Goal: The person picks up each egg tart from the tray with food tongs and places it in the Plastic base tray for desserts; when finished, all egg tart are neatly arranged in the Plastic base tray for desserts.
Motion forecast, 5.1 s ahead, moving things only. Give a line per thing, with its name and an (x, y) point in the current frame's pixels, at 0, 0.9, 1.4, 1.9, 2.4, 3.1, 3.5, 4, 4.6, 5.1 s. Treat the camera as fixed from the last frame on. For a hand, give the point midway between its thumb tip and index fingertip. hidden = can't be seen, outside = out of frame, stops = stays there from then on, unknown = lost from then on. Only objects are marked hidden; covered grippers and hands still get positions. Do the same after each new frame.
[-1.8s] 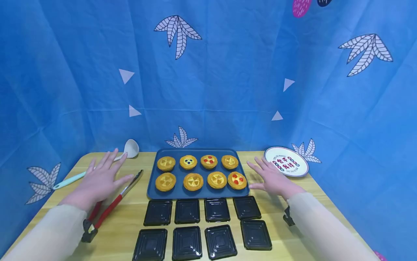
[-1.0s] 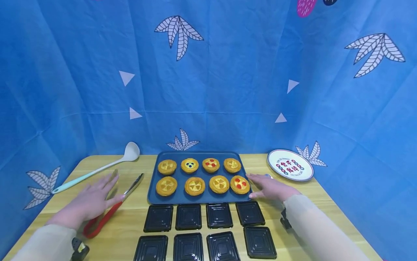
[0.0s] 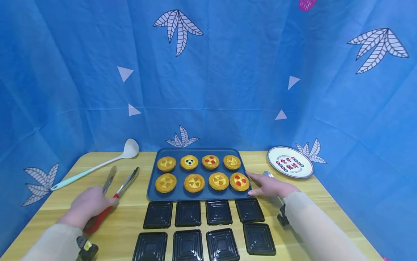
red-handled metal tongs: (111, 196) (131, 193) (134, 193) (125, 196) (121, 214) (124, 202) (153, 183) (167, 188) (164, 186) (155, 204)
plain yellow egg tart: (166, 183) (166, 183) (166, 183) (160, 186) (159, 208) (159, 213) stops
plain yellow egg tart: (194, 183) (194, 183) (194, 183) (194, 183) (194, 183) (194, 183) (194, 183) (194, 183) (193, 180) (187, 198)
left hand: (115, 199) (135, 194) (138, 193) (127, 197) (123, 215) (126, 203) (153, 190) (167, 193) (166, 190) (154, 207)

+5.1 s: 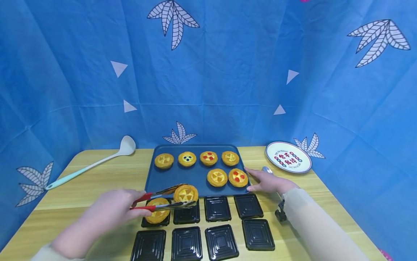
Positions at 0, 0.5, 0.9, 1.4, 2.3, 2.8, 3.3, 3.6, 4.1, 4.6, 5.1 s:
red-handled metal tongs: (152, 202) (155, 211) (158, 187) (190, 178) (187, 178) (187, 201) (189, 202) (194, 176) (213, 172) (216, 175) (217, 179)
plain yellow egg tart: (186, 195) (186, 205) stops
plain yellow egg tart: (217, 178) (217, 178) (217, 178) (217, 178) (216, 174) (217, 200) (218, 204) stops
left hand: (152, 205) (155, 214) (159, 193) (189, 185) (188, 182) (186, 204) (189, 205) (193, 182) (210, 179) (214, 182) (217, 183)

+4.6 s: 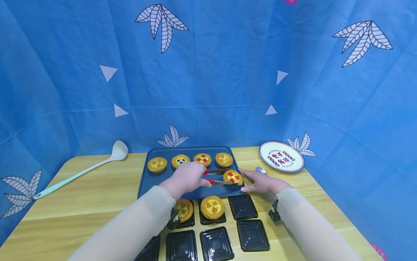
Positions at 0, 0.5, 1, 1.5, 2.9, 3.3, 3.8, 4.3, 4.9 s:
red-handled metal tongs: (210, 177) (211, 181) (220, 199) (203, 175) (131, 172) (134, 171) (112, 189) (92, 245) outside
egg tart with red berries: (233, 178) (239, 182) (247, 204) stops
plain yellow egg tart: (157, 165) (157, 165) (157, 165) (157, 165) (157, 165) (158, 163) (150, 176) (140, 228) (142, 249)
left hand: (208, 184) (211, 186) (217, 204) (203, 179) (135, 178) (137, 173) (112, 190) (89, 244) (92, 260)

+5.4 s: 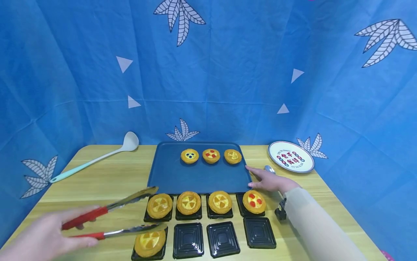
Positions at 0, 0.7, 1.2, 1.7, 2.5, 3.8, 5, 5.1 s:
red-handled metal tongs: (105, 223) (157, 162) (168, 160) (165, 158) (145, 223) (153, 167) (191, 156) (191, 156)
egg tart with blueberries: (190, 156) (190, 156) (190, 156) (190, 153) (186, 221) (190, 238) stops
left hand: (104, 219) (157, 165) (168, 163) (165, 160) (146, 224) (154, 168) (193, 158) (192, 158)

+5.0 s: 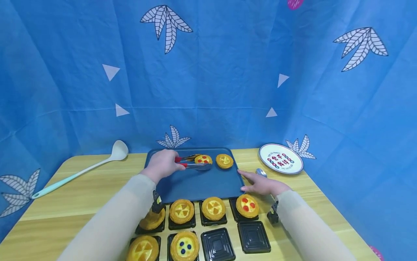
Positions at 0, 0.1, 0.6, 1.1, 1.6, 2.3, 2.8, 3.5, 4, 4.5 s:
red-handled metal tongs: (183, 162) (183, 162) (180, 172) (183, 223) (185, 241) (183, 209) (199, 156) (207, 162) (209, 159) (218, 188)
egg tart with red berries: (203, 161) (203, 160) (210, 172) (219, 223) (220, 244) stops
plain yellow egg tart: (224, 161) (224, 161) (224, 161) (224, 161) (224, 161) (224, 161) (224, 161) (224, 161) (229, 157) (248, 190)
left hand: (185, 165) (184, 164) (181, 174) (183, 224) (185, 244) (186, 208) (198, 160) (206, 168) (208, 163) (216, 188)

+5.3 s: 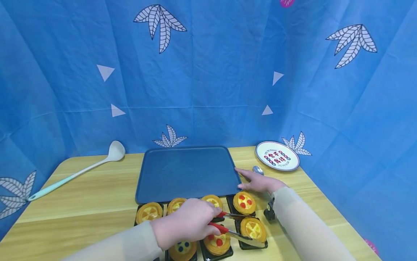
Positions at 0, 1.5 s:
red-handled metal tongs: (225, 222) (88, 193)
left hand: (224, 224) (87, 195)

